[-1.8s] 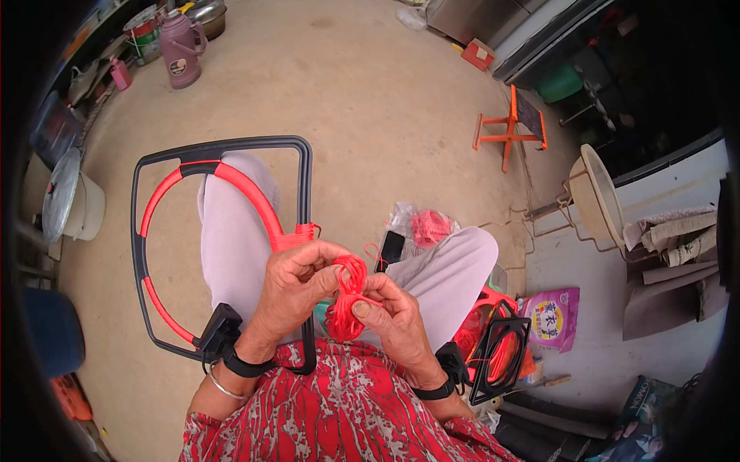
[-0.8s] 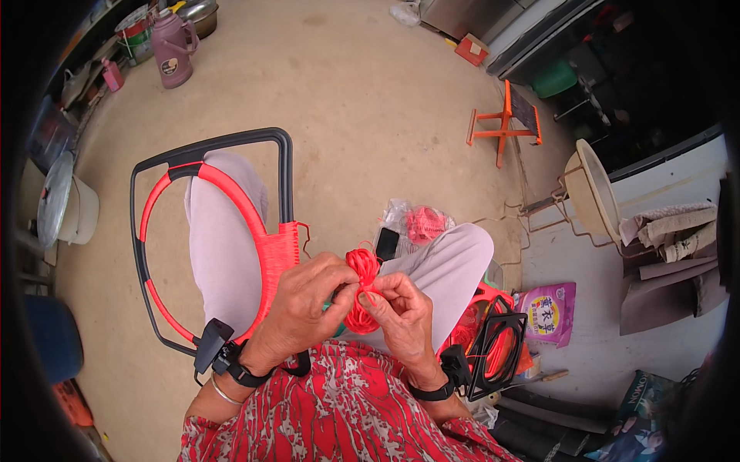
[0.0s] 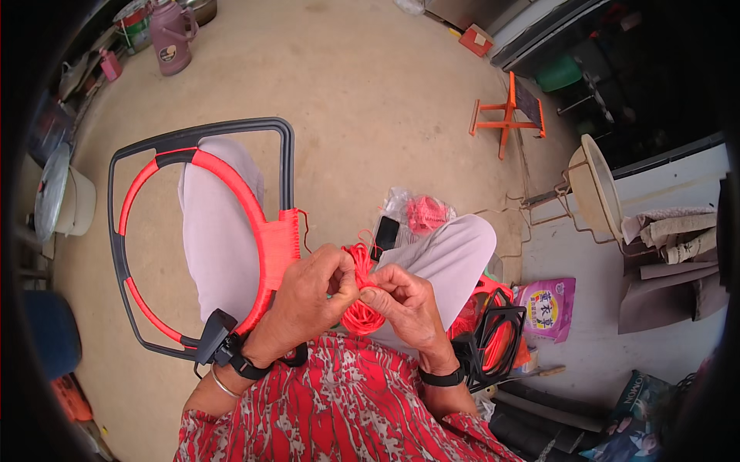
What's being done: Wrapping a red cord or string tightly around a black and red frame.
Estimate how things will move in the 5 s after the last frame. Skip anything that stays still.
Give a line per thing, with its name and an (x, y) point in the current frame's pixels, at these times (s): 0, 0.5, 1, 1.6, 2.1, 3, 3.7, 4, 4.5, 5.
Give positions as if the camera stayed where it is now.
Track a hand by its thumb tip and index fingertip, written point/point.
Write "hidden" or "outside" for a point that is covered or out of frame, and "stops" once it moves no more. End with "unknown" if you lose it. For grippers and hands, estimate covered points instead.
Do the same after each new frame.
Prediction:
red cord bundle: (362, 289) (357, 283) (459, 232) (513, 256) (496, 257) (481, 263) (490, 272) (506, 279) (513, 275) (524, 282)
left hand: (348, 278)/(345, 273) (346, 276)/(347, 271) (366, 294)/(371, 273) (378, 286)/(383, 265) (361, 290)/(362, 293) (342, 246)/(343, 255) (327, 254)/(333, 265) (323, 256)/(328, 268) (314, 252)/(316, 266) (300, 239)/(308, 249)
right hand: (365, 290)/(367, 286) (364, 278)/(358, 271) (487, 231)/(476, 218) (539, 259)/(532, 242) (525, 255)/(521, 239) (514, 264)/(501, 244) (523, 270)/(515, 256) (535, 272)/(523, 260) (539, 271)/(527, 256) (547, 273)/(536, 260)

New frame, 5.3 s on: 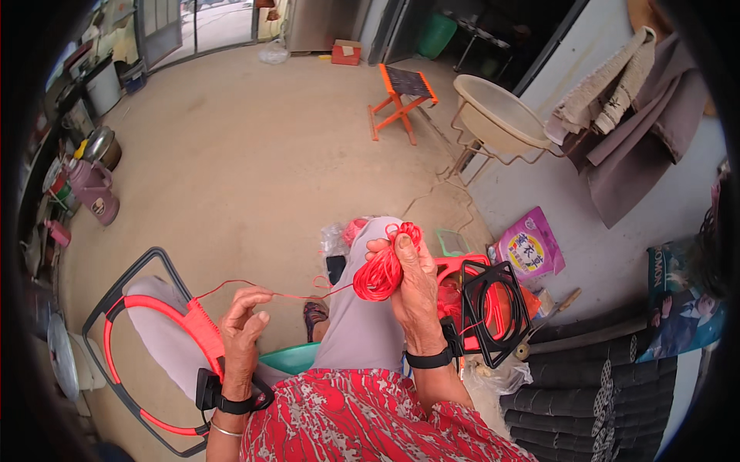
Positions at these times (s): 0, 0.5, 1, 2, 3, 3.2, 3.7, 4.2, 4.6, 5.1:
red cord bundle: (385, 264) (284, 289) (283, 295) (291, 290) (281, 302) (284, 299) (375, 271) (438, 255) (509, 264) (494, 280)
left hand: (269, 317)/(270, 304) (289, 309)/(271, 305) (277, 311)/(269, 306) (278, 326)/(276, 318) (279, 307)/(271, 303) (278, 306)/(269, 303) (304, 319)/(308, 311) (300, 318)/(295, 295) (287, 303)/(283, 278) (256, 291)/(282, 287)
right hand: (404, 236)/(390, 230) (286, 263)/(278, 262) (306, 258)/(277, 270) (314, 259)/(297, 257) (286, 286)/(274, 282) (292, 283)/(280, 277) (393, 224)/(374, 221) (472, 220)/(458, 211) (535, 236)/(524, 230) (507, 258)/(505, 263)

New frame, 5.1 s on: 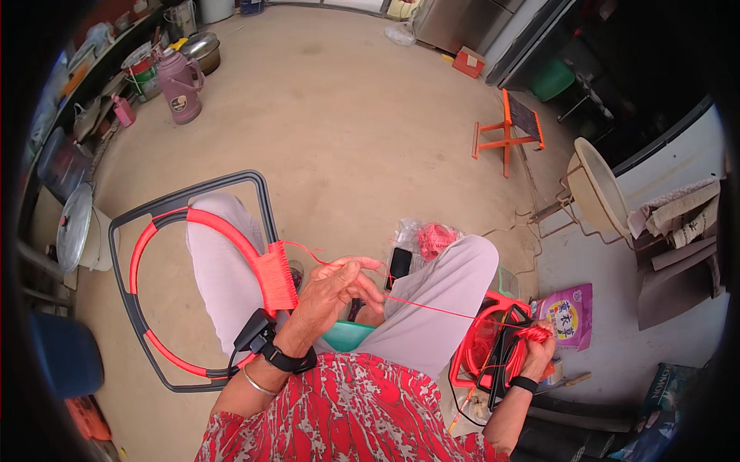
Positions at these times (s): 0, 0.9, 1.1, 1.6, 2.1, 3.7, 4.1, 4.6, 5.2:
red cord bundle: (534, 334) (457, 273) (335, 253) (314, 261) (315, 277) (290, 190) (278, 204) (254, 206) (289, 222)
black and red frame: (194, 285) (194, 285) (194, 285) (194, 285) (206, 292) stops
left hand: (353, 261)/(376, 267) (373, 307)/(358, 311) (381, 327)/(366, 330) (263, 296)/(275, 297) (262, 257)/(272, 256) (260, 251)/(270, 236) (269, 246)/(279, 247) (271, 246)/(290, 254) (269, 251)/(279, 250)
right hand: (553, 319)/(550, 323) (462, 252)/(452, 226) (312, 253)/(309, 235) (294, 253)/(298, 256) (294, 268)/(298, 272) (270, 235)/(261, 227) (306, 243)/(306, 235) (289, 246)/(279, 245) (321, 223)/(312, 220)

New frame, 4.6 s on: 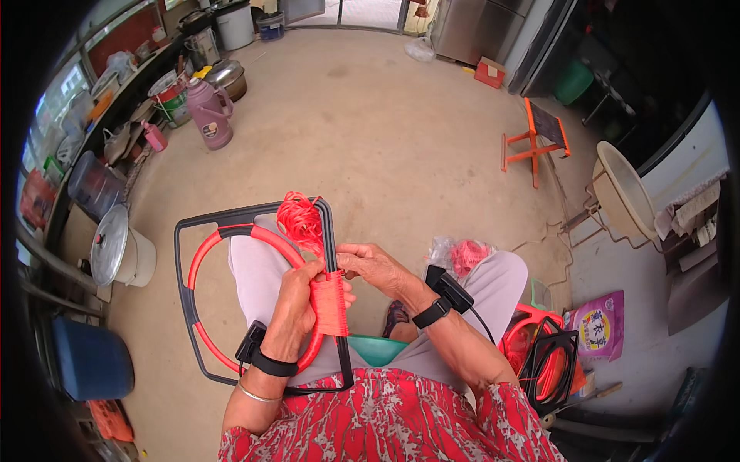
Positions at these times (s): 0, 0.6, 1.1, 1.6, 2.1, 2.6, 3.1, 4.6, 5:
red cord bundle: (303, 224) (335, 238) (330, 250) (513, 246) (548, 266) (341, 298) (315, 305) (268, 300) (262, 325)
black and red frame: (260, 296) (259, 296) (257, 297) (254, 296) (254, 296) (266, 297) (251, 309) (212, 316) (190, 335)
left hand: (319, 259)/(336, 266) (318, 263)/(327, 263) (321, 269)/(326, 269) (323, 275)/(328, 275) (321, 274)/(327, 279) (277, 293)/(296, 297) (243, 310)/(272, 310) (191, 301)/(218, 309) (182, 332)/(218, 323)
right hand: (335, 260)/(325, 259) (364, 239)/(356, 236) (331, 265)/(327, 240) (532, 209)/(514, 209) (535, 260)/(535, 257) (324, 305)/(311, 293) (301, 325)/(290, 307) (239, 306)/(237, 300) (230, 345)/(225, 325)

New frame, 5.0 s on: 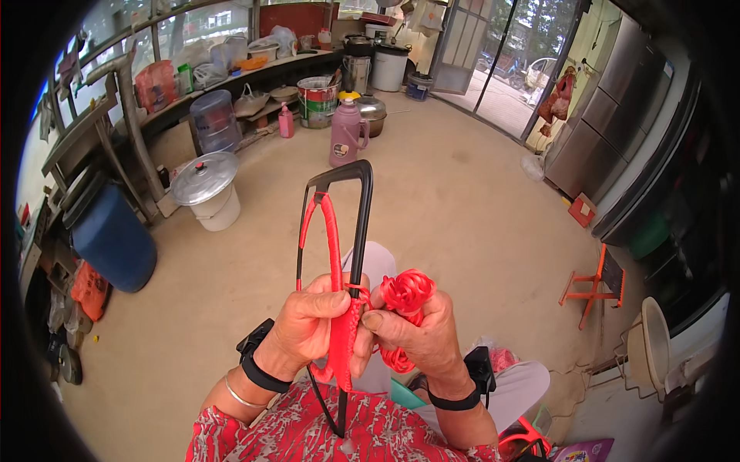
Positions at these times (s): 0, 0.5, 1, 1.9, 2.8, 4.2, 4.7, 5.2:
red cord bundle: (404, 314) (408, 318) (413, 317) (479, 324) (506, 348) (500, 359) (499, 348) (486, 354)
black and red frame: (330, 293) (336, 300) (341, 303) (394, 317) (436, 352) (424, 348) (419, 314) (410, 288)
left hand: (332, 287)/(363, 297) (328, 307)/(382, 300) (342, 317)/(390, 305) (427, 298)/(436, 322) (473, 338)/(478, 356) (466, 355)/(460, 359) (459, 321)/(453, 317) (449, 308)/(445, 295)
right hand: (369, 316)/(368, 302) (375, 326)/(369, 303) (378, 326)/(375, 302) (440, 331)/(447, 298) (467, 369)/(488, 335) (461, 381)/(481, 351) (470, 350)/(485, 318) (459, 344)/(467, 328)

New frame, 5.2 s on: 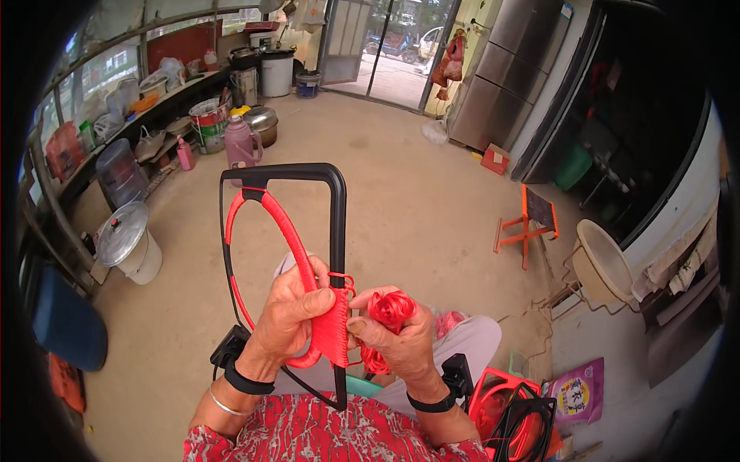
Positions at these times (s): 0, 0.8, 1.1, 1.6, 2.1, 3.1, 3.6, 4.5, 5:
red cord bundle: (385, 326) (376, 351) (378, 352) (381, 347) (382, 344) (376, 333) (371, 334) (364, 348) (359, 351)
black and red frame: (287, 282) (295, 307) (294, 309) (284, 313) (282, 313) (288, 312) stops
left hand: (327, 290)/(327, 279) (329, 332)/(323, 310) (329, 331)/(322, 313) (328, 335)/(326, 311) (328, 329)/(325, 308) (318, 309)/(321, 305) (313, 327)/(320, 315) (316, 330)/(312, 320) (308, 327)/(313, 316)
right hand: (351, 322)/(356, 306) (338, 351)/(349, 338) (341, 352)/(350, 338) (347, 341)/(354, 328) (348, 338)/(354, 326) (353, 324)/(349, 316) (347, 329)/(338, 324) (331, 349)/(331, 332) (331, 350)/(334, 328)

